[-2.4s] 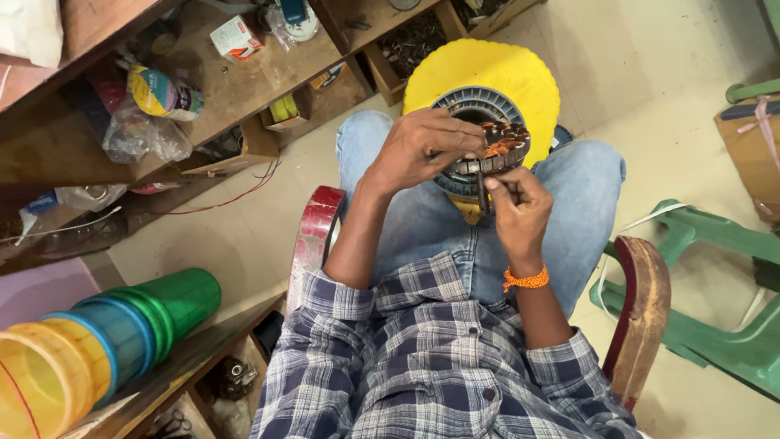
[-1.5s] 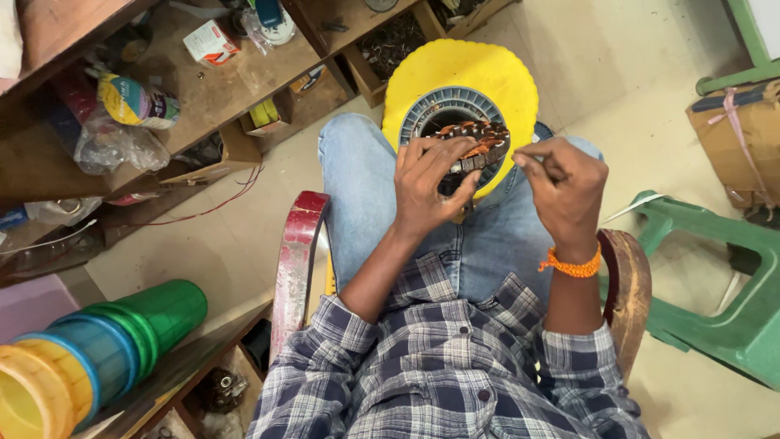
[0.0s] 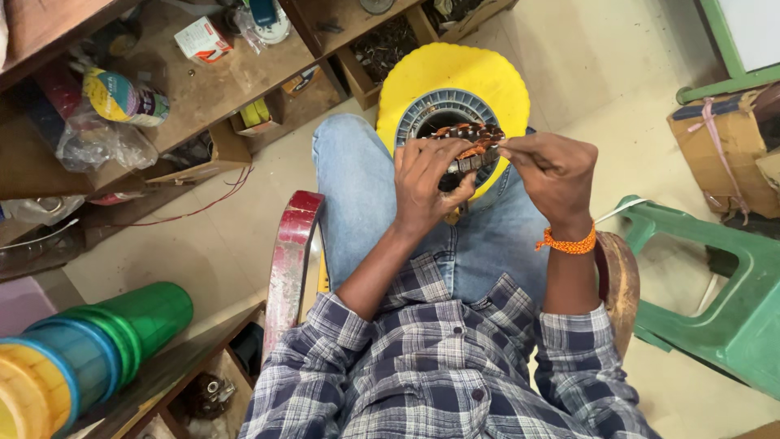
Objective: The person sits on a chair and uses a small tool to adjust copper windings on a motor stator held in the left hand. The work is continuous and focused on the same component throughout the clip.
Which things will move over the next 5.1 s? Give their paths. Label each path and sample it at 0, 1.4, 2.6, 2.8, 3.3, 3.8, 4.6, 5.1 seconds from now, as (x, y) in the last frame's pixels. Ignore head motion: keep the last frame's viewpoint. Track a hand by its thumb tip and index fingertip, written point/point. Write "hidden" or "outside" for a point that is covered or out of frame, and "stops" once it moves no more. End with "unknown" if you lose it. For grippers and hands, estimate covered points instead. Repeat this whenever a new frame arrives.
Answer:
small thin winding tool: (512, 148) (487, 186) (505, 183) (519, 184) (508, 154) (496, 132) (507, 132) (483, 192)
left hand: (471, 176)/(466, 143) (453, 156)/(460, 147) (477, 177)/(474, 141) (474, 175)/(469, 142) (479, 172)/(470, 145) (479, 166)/(468, 135) (476, 138)/(444, 62) (455, 153)/(454, 79)
right hand: (505, 147)/(509, 142) (465, 181)/(471, 181) (486, 175)/(491, 177) (496, 180)/(499, 175) (491, 156)/(499, 151) (476, 124)/(485, 122) (475, 122)/(484, 120) (461, 181)/(469, 181)

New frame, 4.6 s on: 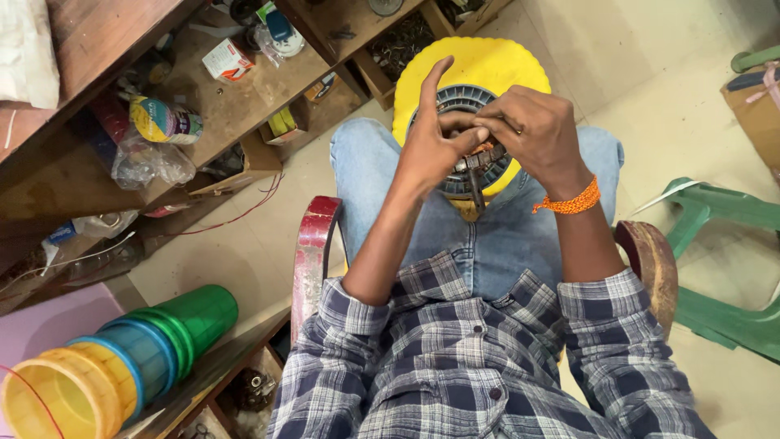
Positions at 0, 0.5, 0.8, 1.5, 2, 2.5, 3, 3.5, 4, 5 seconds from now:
small thin winding tool: (512, 126) (491, 188) (497, 188) (528, 176) (549, 167) (516, 144) (512, 132) (496, 114) (489, 185) (513, 185)
left hand: (483, 134)/(445, 60) (460, 151)/(452, 77) (461, 152)/(460, 85) (490, 171)/(483, 139) (494, 168)/(486, 140) (484, 170)/(473, 146) (482, 170)/(472, 145) (480, 131)/(439, 69) (455, 152)/(440, 94) (469, 185)/(474, 143)
right hand: (479, 118)/(487, 115) (468, 178)/(476, 178) (474, 178)/(480, 184) (509, 166)/(514, 169) (527, 160)/(534, 158) (498, 143)/(503, 136) (482, 129)/(487, 123) (470, 109)/(483, 104) (466, 176)/(476, 177) (490, 176)/(496, 179)

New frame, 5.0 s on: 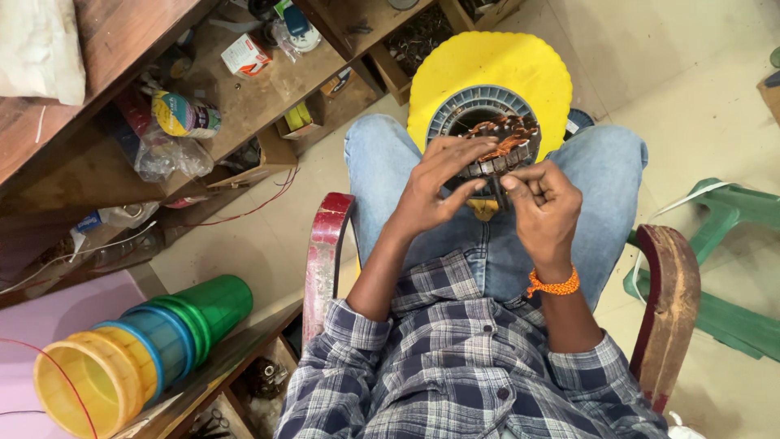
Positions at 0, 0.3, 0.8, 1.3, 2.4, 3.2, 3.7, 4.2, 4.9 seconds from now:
small thin winding tool: (529, 187) (529, 189) (528, 195) (540, 191) (521, 144) (508, 128) (523, 118) (523, 163) (510, 207)
left hand: (483, 186)/(490, 143) (482, 188)/(485, 144) (483, 186)/(487, 144) (501, 177)/(495, 142) (500, 173)/(493, 140) (499, 177)/(471, 128) (505, 142)/(474, 58) (474, 146)/(469, 61) (476, 153)/(477, 89)
right hand: (505, 177)/(512, 180) (505, 182)/(511, 185) (505, 188)/(513, 192) (517, 194)/(523, 180) (505, 150)/(517, 140) (494, 141)/(511, 125) (495, 132)/(527, 118) (497, 171)/(512, 162) (489, 197)/(494, 196)

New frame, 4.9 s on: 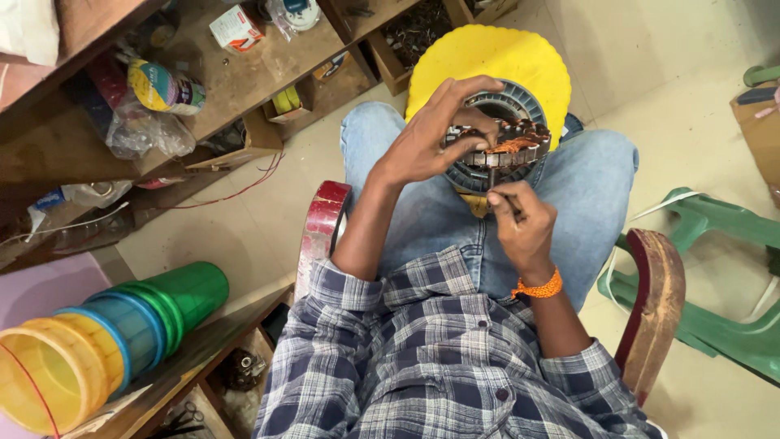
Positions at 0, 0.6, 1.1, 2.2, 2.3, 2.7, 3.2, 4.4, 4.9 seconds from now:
small thin winding tool: (512, 205) (547, 202) (543, 150) (530, 136) (529, 131) (528, 123) (537, 143) (532, 188) (566, 186)
left hand: (488, 149)/(496, 82) (501, 176)/(509, 138) (502, 173)/(505, 140) (508, 171)/(501, 140) (508, 171)/(499, 140) (503, 172)/(499, 139) (492, 138)/(481, 57) (495, 181)/(498, 128) (506, 171)/(508, 140)
right hand: (492, 194)/(497, 193) (525, 198)/(529, 192) (535, 151)/(539, 147) (521, 134)/(523, 129) (520, 130)/(521, 124) (504, 124)/(516, 120) (515, 141)/(528, 139) (515, 173)/(520, 182) (545, 180)/(552, 177)

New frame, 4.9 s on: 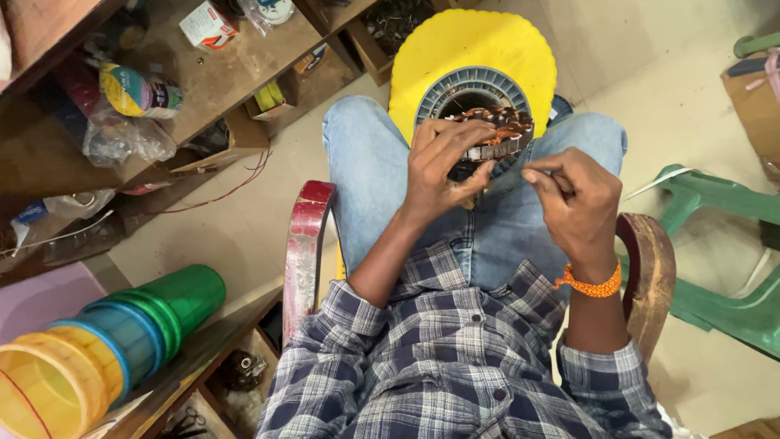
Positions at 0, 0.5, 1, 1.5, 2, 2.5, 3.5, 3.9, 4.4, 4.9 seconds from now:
motor stator with copper windings: (490, 134) (475, 138) (479, 142) (486, 135) (483, 135) (486, 135) (489, 137) (486, 136) (479, 137) (484, 142)
small thin winding tool: (550, 176) (515, 125) (523, 125) (496, 172) (486, 179) (485, 179) (543, 172) (539, 164) (518, 126) (519, 114)
left hand: (489, 163)/(488, 131) (489, 163)/(487, 130) (495, 127)/(453, 48) (471, 138)/(468, 59) (460, 143)/(464, 83) (471, 143)/(472, 130) (498, 173)/(492, 136) (493, 166)/(483, 130) (493, 164)/(483, 134) (490, 127)/(434, 54)
right hand: (529, 170)/(536, 167) (500, 116)/(507, 118) (492, 112)/(504, 109) (475, 166)/(485, 166) (462, 168)/(469, 165) (464, 168)/(468, 170) (525, 168)/(528, 167) (516, 159)/(523, 157) (506, 122)/(511, 120) (493, 108)/(508, 105)

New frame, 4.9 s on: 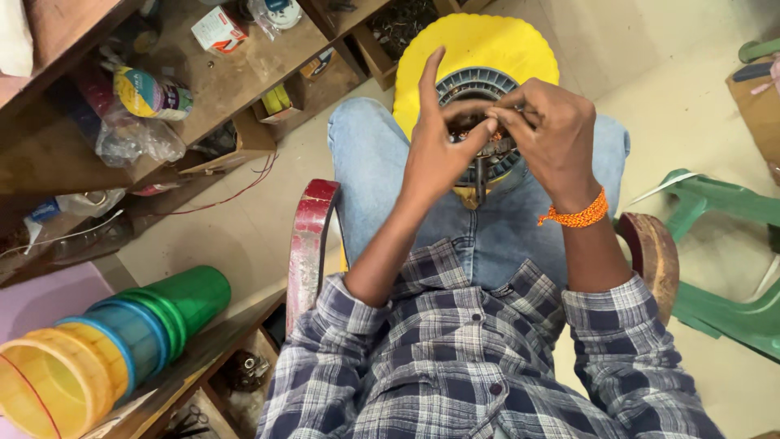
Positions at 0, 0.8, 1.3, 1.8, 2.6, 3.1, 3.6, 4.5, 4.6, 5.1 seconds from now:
small thin winding tool: (519, 111) (490, 181) (528, 179) (551, 172) (519, 117) (527, 119) (494, 180) (539, 179) (539, 180) (511, 136)
left hand: (491, 124)/(436, 54) (468, 137)/(466, 54) (470, 138)/(479, 86) (493, 162)/(489, 128) (494, 158)/(478, 133) (497, 117)/(464, 28) (463, 136)/(461, 56) (490, 163)/(483, 125) stops
right hand: (494, 106)/(508, 103) (468, 169)/(475, 169) (507, 168)/(511, 175) (531, 170)/(538, 164) (499, 111)/(507, 108) (500, 107)/(514, 107) (474, 169)/(480, 167) (522, 172)/(525, 167) (521, 172)/(524, 167) (498, 132)/(505, 131)

